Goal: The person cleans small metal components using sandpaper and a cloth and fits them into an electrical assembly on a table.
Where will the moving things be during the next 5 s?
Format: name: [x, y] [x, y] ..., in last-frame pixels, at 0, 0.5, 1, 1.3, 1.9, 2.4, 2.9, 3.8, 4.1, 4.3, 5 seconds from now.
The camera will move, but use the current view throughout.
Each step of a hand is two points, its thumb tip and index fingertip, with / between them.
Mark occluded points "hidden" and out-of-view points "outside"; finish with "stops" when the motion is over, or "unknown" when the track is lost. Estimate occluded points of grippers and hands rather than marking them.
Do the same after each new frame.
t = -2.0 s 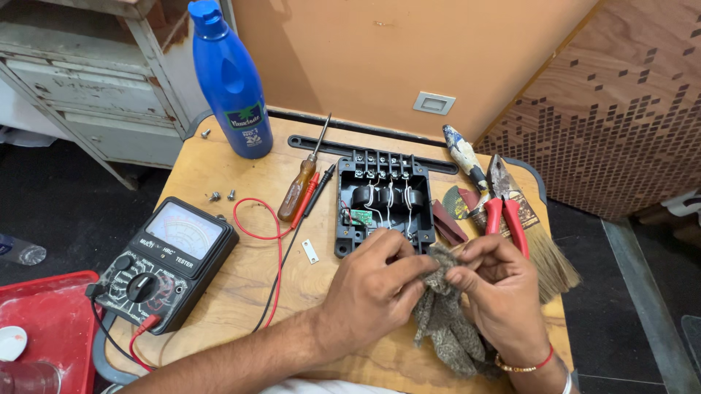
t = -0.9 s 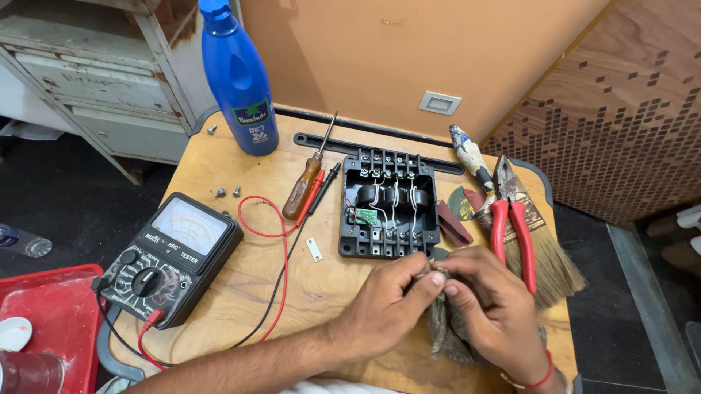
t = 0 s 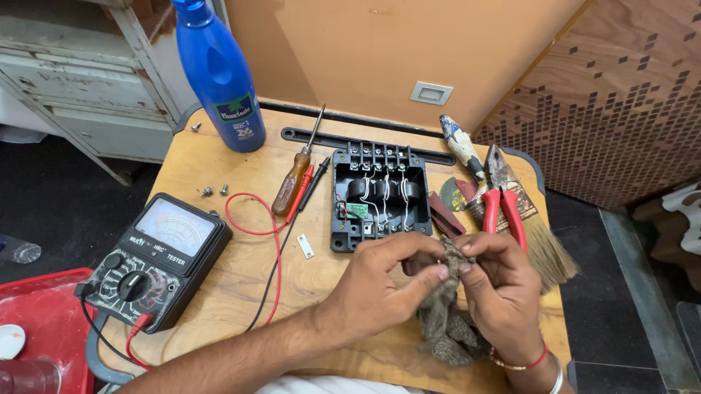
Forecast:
grey-brown cloth: [449, 315] [447, 321] [441, 326] [438, 323] [441, 332] [449, 336] [449, 338] [440, 344] stops
folded maroon sandpaper: [445, 216] [445, 216] [445, 216] [445, 216] [445, 216] [445, 216] [445, 216] [443, 212] [472, 197] [467, 204] [412, 215]
small metal terminal washer: hidden [459, 262] [454, 265] [445, 258] [446, 269] [453, 273] [446, 268] [402, 237] [405, 237] [418, 227] [411, 225]
left hand: [443, 275]/[440, 259] [448, 279]/[449, 263] [455, 281]/[448, 256] [442, 272]/[437, 248] [439, 278]/[439, 267] [446, 278]/[450, 277] [442, 281]/[440, 279] [389, 237]/[391, 237] [391, 234]/[396, 234] [407, 232]/[414, 230] [401, 233]/[408, 229]
right hand: [465, 265]/[471, 251] [466, 266]/[474, 263] [451, 274]/[466, 273] [466, 274]/[463, 260] [452, 274]/[462, 264] [469, 272]/[465, 261] [455, 273]/[455, 263] [445, 231]/[460, 208] [481, 204]/[477, 195] [491, 211]/[477, 203] [423, 236]/[421, 217]

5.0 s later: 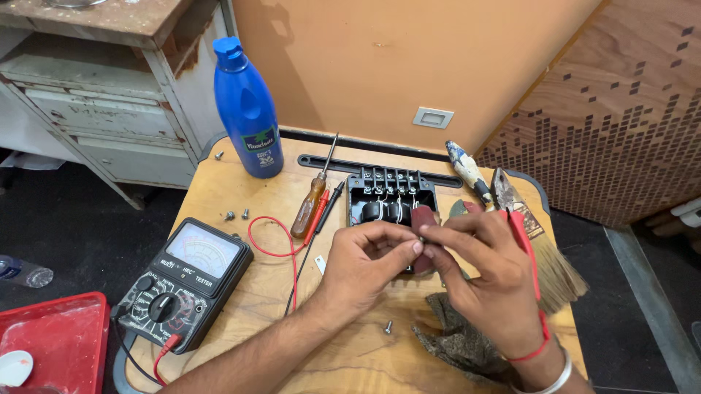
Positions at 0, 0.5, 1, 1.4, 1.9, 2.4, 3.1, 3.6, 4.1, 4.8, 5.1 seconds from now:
folded maroon sandpaper: [423, 232] [414, 239] [422, 245] [419, 249] [448, 255] [432, 266] [428, 259] [420, 267] [427, 256] [427, 251] [423, 252]
small metal terminal washer: [422, 241] [436, 242] [424, 251] [422, 258] [413, 254] [425, 253] [416, 252] [414, 262] [420, 270] [419, 261] [416, 259]
left hand: [412, 249]/[419, 245] [410, 246]/[393, 215] [415, 254]/[421, 252] [412, 258]/[414, 254] [402, 261]/[406, 249] [415, 263]/[413, 237] [407, 258]/[412, 253] [412, 268]/[414, 267] [419, 271]/[417, 271] [411, 259]/[412, 260] [411, 261]/[413, 263]
right hand: [433, 251]/[431, 233] [439, 254]/[446, 244] [435, 257]/[430, 255] [434, 263]/[432, 238] [462, 258]/[450, 249] [435, 257]/[426, 258] [439, 258]/[433, 230] [429, 254]/[432, 230] [435, 251]/[439, 228] [434, 246]/[440, 221] [429, 250]/[435, 225]

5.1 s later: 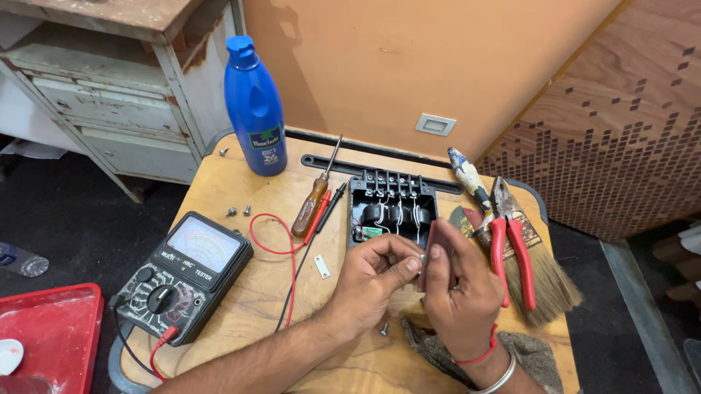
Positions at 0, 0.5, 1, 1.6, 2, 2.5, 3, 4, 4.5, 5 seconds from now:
folded maroon sandpaper: [430, 252] [420, 269] [429, 260] [424, 260] [422, 259] [419, 256] [421, 260] [435, 251] [426, 249] [457, 233]
small metal terminal washer: [422, 259] [415, 252] [422, 258] [420, 263] [417, 262] [412, 249] [415, 250] [424, 268] [415, 259] [416, 263]
right hand: [435, 250]/[442, 226] [426, 257]/[430, 231] [433, 252]/[429, 229] [427, 253]/[424, 233] [428, 250]/[426, 230] [420, 250]/[420, 229] [430, 248]/[428, 227] [435, 248]/[436, 232] [426, 243]/[425, 224] [459, 236]/[460, 217]

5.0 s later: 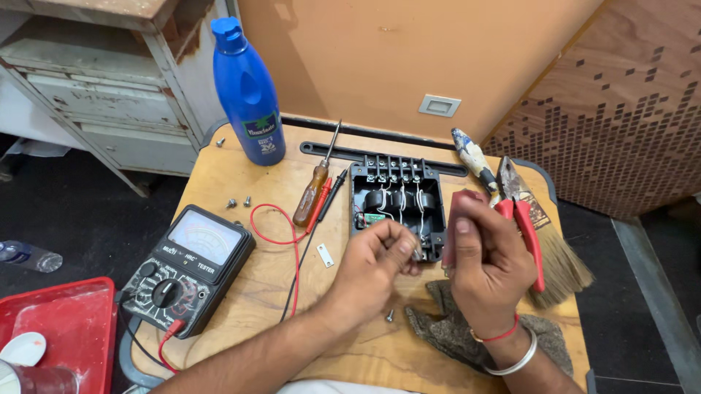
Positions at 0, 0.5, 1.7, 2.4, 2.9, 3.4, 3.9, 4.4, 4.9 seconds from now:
folded maroon sandpaper: [458, 222] [432, 234] [420, 234] [417, 243] [413, 247] [417, 245] [468, 205] [445, 234] [445, 229]
small metal terminal washer: [417, 254] [413, 243] [410, 245] [408, 243] [404, 246] [409, 248] [423, 255] [426, 249] [435, 243]
left hand: [413, 243]/[417, 251] [403, 233]/[409, 238] [408, 245]/[410, 245] [407, 246]/[408, 250] [409, 249]/[409, 252] [413, 252]/[412, 254] [416, 252]/[419, 256] [416, 249]/[418, 255] [423, 253]/[430, 247]
right hand: [460, 225]/[461, 205] [415, 254]/[418, 243] [418, 244]/[416, 219] [421, 240]/[416, 221] [424, 241]/[415, 221] [425, 239]/[418, 220] [471, 209]/[463, 191] [437, 255]/[434, 247] [447, 249]/[443, 247]

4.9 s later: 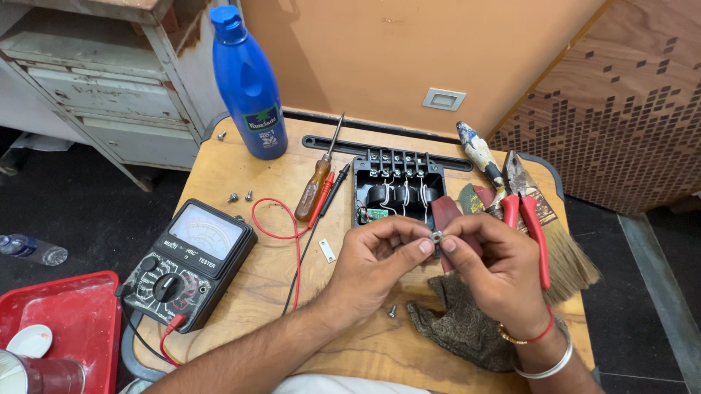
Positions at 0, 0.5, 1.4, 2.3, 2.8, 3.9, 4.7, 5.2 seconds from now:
folded maroon sandpaper: [447, 222] [438, 247] [419, 224] [429, 231] [431, 233] [470, 224] [437, 239] [422, 280]
small metal terminal washer: [436, 236] [423, 238] [423, 256] [420, 250] [418, 246] [341, 232] [359, 270] [373, 300]
left hand: [424, 247]/[431, 241] [415, 244]/[418, 241] [417, 255]/[418, 255] [421, 260]/[421, 262] [419, 255]/[421, 257] [340, 233]/[335, 223] [297, 291]/[298, 281] [353, 301]/[355, 312]
right hand: [448, 243]/[444, 241] [451, 250]/[435, 221] [427, 242]/[415, 225] [427, 242]/[420, 225] [427, 238]/[423, 224] [471, 220]/[468, 210] [435, 247]/[429, 239] [439, 295]/[422, 273]

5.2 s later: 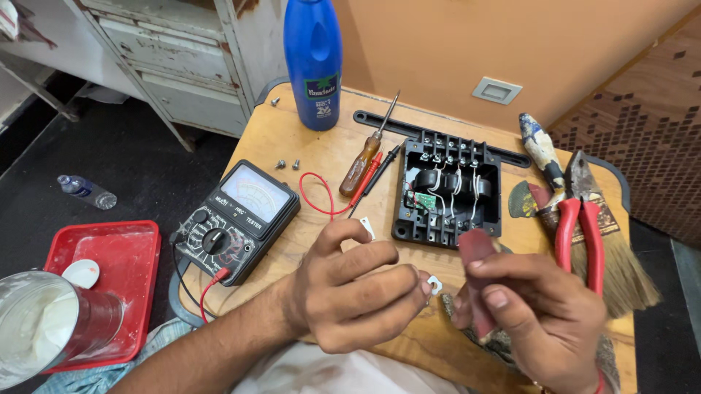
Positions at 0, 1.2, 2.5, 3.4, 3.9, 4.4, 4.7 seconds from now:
folded maroon sandpaper: [479, 274] [468, 259] [458, 242] [460, 234] [461, 233] [459, 231] [452, 227]
small metal terminal washer: [434, 285] hidden hidden hidden hidden hidden [431, 253]
left hand: [410, 284]/[416, 294] [435, 249]/[462, 255] [373, 206]/[480, 200] [362, 201]/[477, 194] [362, 198]/[474, 193] [366, 198]/[470, 192] [368, 190]/[463, 187]
right hand: [496, 291]/[479, 266] [460, 253]/[484, 250] [441, 262]/[452, 255] [452, 258]/[461, 247] [449, 256]/[457, 246] [450, 253]/[458, 242] [435, 268]/[442, 251]

